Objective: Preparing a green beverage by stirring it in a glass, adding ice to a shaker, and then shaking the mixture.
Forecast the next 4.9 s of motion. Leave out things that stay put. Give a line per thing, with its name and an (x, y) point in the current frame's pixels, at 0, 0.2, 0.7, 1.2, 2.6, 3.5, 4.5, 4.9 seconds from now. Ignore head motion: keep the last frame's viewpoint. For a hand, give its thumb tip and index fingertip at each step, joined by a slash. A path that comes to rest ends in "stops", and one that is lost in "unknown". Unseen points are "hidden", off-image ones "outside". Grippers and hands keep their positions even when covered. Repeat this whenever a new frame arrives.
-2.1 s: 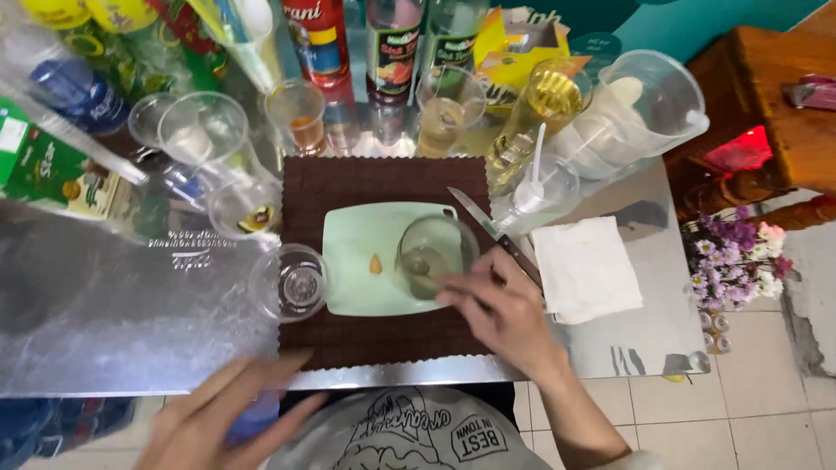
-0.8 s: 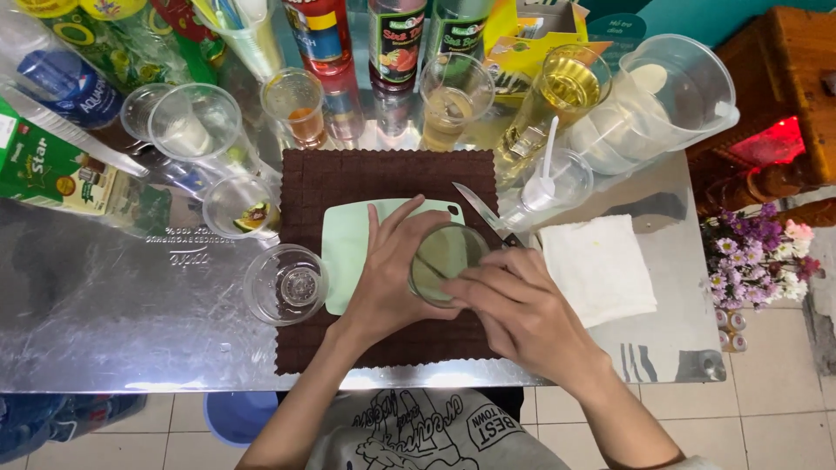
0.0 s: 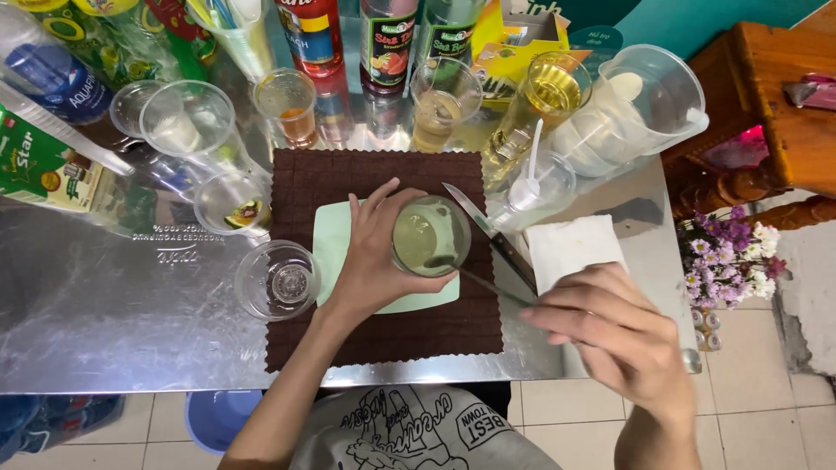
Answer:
clear plastic shaker body: (428, 236) (425, 231) (410, 223) stops
clear domed shaker strainer lid: (277, 279) (277, 279) (277, 279) (280, 283) (408, 220) (258, 310) (376, 244) (482, 190)
small clear shaker cap: (290, 282) (290, 282) (290, 282) (287, 288) (418, 211) (286, 291) (393, 223) (475, 201)
long metal spoon: (486, 283) (477, 287) (472, 212) (478, 265) stops
small plastic cup of white powder with white spoon: (538, 187) (538, 187) (538, 187) (538, 187) (538, 187) (384, 82) (367, 113) (367, 113)
left hand: (452, 278)/(426, 200) (450, 276)/(420, 197) (431, 313)/(334, 190) (320, 314)/(243, 255) (448, 285)/(362, 150) (318, 354)/(182, 246) (426, 301)/(327, 168) (482, 301)/(376, 147)
right hand: (545, 334)/(528, 318) (539, 347)/(511, 327) (514, 240)/(506, 233) (498, 273)/(502, 252) (538, 208)/(610, 156) (364, 118)/(368, 1) (497, 203)/(489, 156) (528, 193)/(476, 169)

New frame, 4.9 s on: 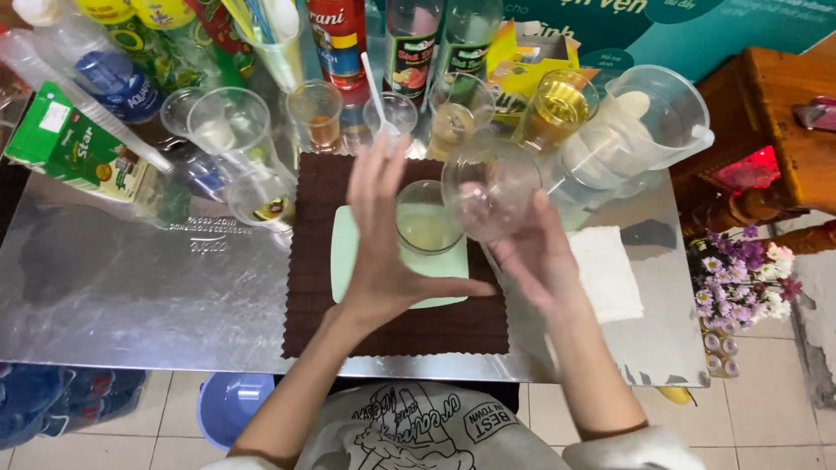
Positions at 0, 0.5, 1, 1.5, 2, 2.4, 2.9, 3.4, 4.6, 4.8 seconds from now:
clear plastic shaker body: (428, 219) (428, 219) (427, 225) (429, 224) (427, 227) (426, 227) (422, 230) (422, 230) (463, 196) (502, 110)
clear domed shaker strainer lid: (492, 191) (424, 205) (433, 209) (432, 209) (430, 208) (433, 210) (425, 217) (425, 217) (475, 243) (516, 266)
small clear shaker cap: (486, 202) (448, 185) (449, 191) (483, 155) (468, 167) (442, 193) (438, 193) (435, 193) (477, 253) (511, 324)
left hand: (489, 293)/(398, 146) (441, 274)/(376, 171) (466, 250)/(420, 171) (467, 243)/(422, 174) (464, 243)/(416, 181) (461, 248)/(418, 180) (431, 270)/(368, 181) (357, 278)/(364, 273) (483, 151)/(498, 149) (493, 95)/(455, 22)
right hand: (534, 194)/(488, 173) (417, 245)/(440, 168) (435, 229)/(442, 154) (463, 181)/(475, 129) (450, 188)/(456, 144) (446, 224)/(433, 117) (345, 129)/(342, 60) (426, 178)/(423, 130) (460, 310)/(495, 190) (494, 356)/(584, 178)

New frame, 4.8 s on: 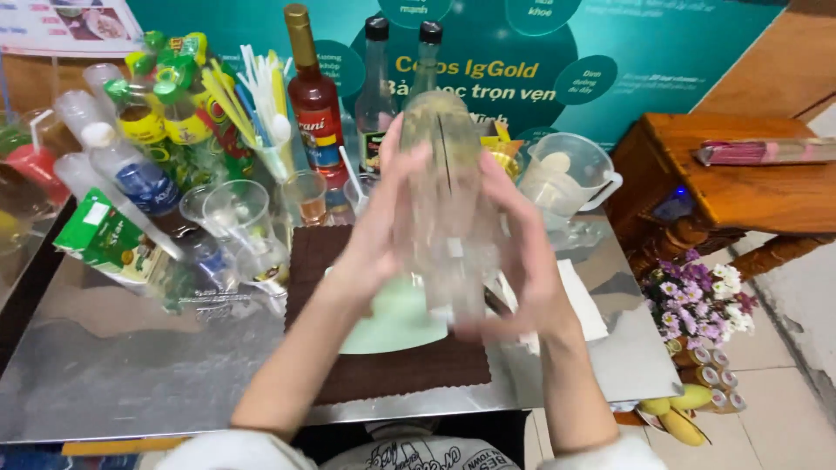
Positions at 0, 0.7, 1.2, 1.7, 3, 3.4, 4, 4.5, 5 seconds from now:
clear plastic shaker body: (441, 163) (442, 145) (454, 183) (415, 197) (409, 205) (429, 209) (413, 187) (416, 190) (437, 207)
clear domed shaker strainer lid: (457, 255) (451, 203) (458, 268) (421, 262) (421, 271) (420, 299) (426, 238) (425, 259) (493, 176)
small clear shaker cap: (464, 303) (456, 237) (462, 324) (428, 302) (433, 307) (421, 350) (434, 277) (433, 305) (524, 163)
left hand: (423, 147)/(403, 114) (434, 116)/(409, 104) (450, 167)/(418, 114) (401, 176)/(393, 155) (387, 179)/(383, 159) (412, 189)/(399, 121) (406, 150)/(382, 143) (411, 168)/(395, 135) (362, 220)/(393, 236)
right hand: (452, 325)/(482, 185) (439, 263)/(475, 133) (449, 359)/(497, 197) (424, 313)/(454, 200) (423, 338)/(440, 205) (427, 353)/(462, 239) (428, 296)/(446, 183) (430, 336)/(444, 196) (436, 220)/(551, 170)

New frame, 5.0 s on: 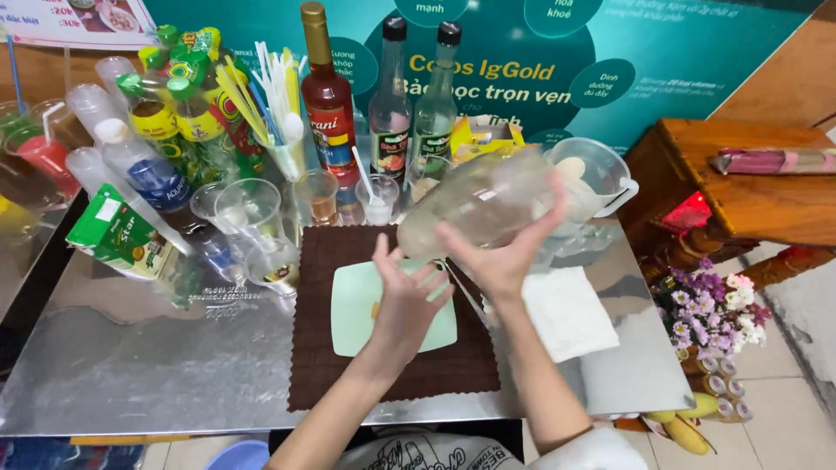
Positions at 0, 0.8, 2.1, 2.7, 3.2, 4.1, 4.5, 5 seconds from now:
clear plastic shaker body: (451, 217) (515, 199) (466, 240) (442, 274) (481, 226) (453, 223) (371, 226) (411, 233)
clear domed shaker strainer lid: (511, 189) (578, 196) (537, 218) (513, 242) (528, 232) (502, 219) (419, 195) (431, 213)
small clear shaker cap: (542, 176) (614, 196) (574, 207) (544, 226) (556, 235) (535, 218) (449, 172) (445, 195)
left hand: (377, 230)/(404, 244) (275, 279)/(275, 238) (318, 273)/(323, 252) (338, 286)/(320, 258) (329, 290)/(314, 264) (315, 292)/(291, 269) (302, 306)/(271, 286) (305, 310)/(279, 287)
right hand: (450, 231)/(570, 184) (590, 189)/(620, 207) (492, 230)/(573, 229) (492, 256)/(549, 240) (550, 223)/(555, 242) (457, 221)/(572, 215) (391, 207)/(480, 164) (395, 242)/(457, 182)

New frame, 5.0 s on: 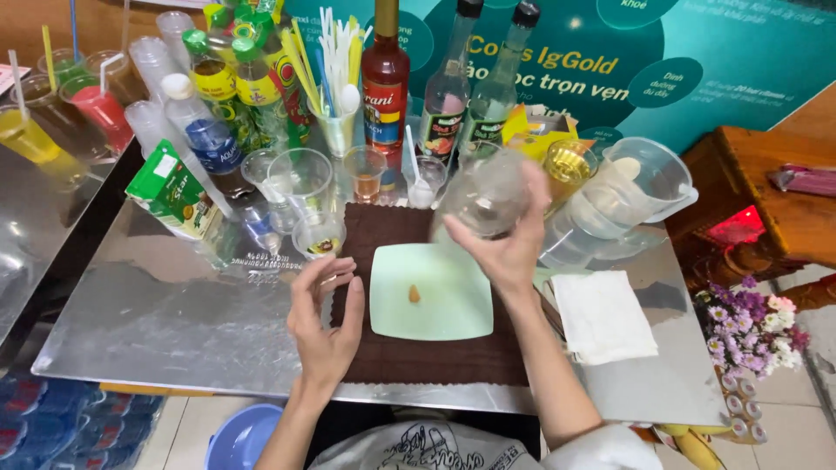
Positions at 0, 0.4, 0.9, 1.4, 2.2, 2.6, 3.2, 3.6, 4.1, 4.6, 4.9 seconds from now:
clear plastic shaker body: (468, 215) (434, 234) (466, 225) (503, 221) (498, 250) (539, 225) (548, 226) (489, 274) (454, 277) (456, 292) (468, 304)
clear domed shaker strainer lid: (491, 196) (479, 190) (517, 186) (572, 190) (570, 216) (607, 214) (622, 218) (512, 241) (469, 246) (477, 245) (495, 271)
small clear shaker cap: (508, 179) (501, 161) (543, 160) (609, 173) (607, 198) (644, 207) (661, 209) (526, 214) (477, 214) (490, 205) (518, 247)
left hand: (355, 283)/(333, 257) (350, 285)/(330, 260) (376, 282)/(373, 269) (384, 283)/(381, 268) (349, 295)/(329, 230) (363, 297)/(344, 233) (378, 295)/(367, 241) (475, 316)/(426, 236) (484, 279)/(433, 232) (492, 308)/(432, 237) (506, 332)/(445, 256)
right hand: (448, 223)/(524, 166) (445, 214)/(521, 151) (478, 210)/(564, 157) (533, 205)/(627, 168) (557, 230)/(612, 206) (620, 213)/(656, 211) (618, 216)/(670, 208) (476, 272)/(566, 191) (434, 287)/(521, 190) (455, 317)/(553, 193) (488, 267)/(518, 232)

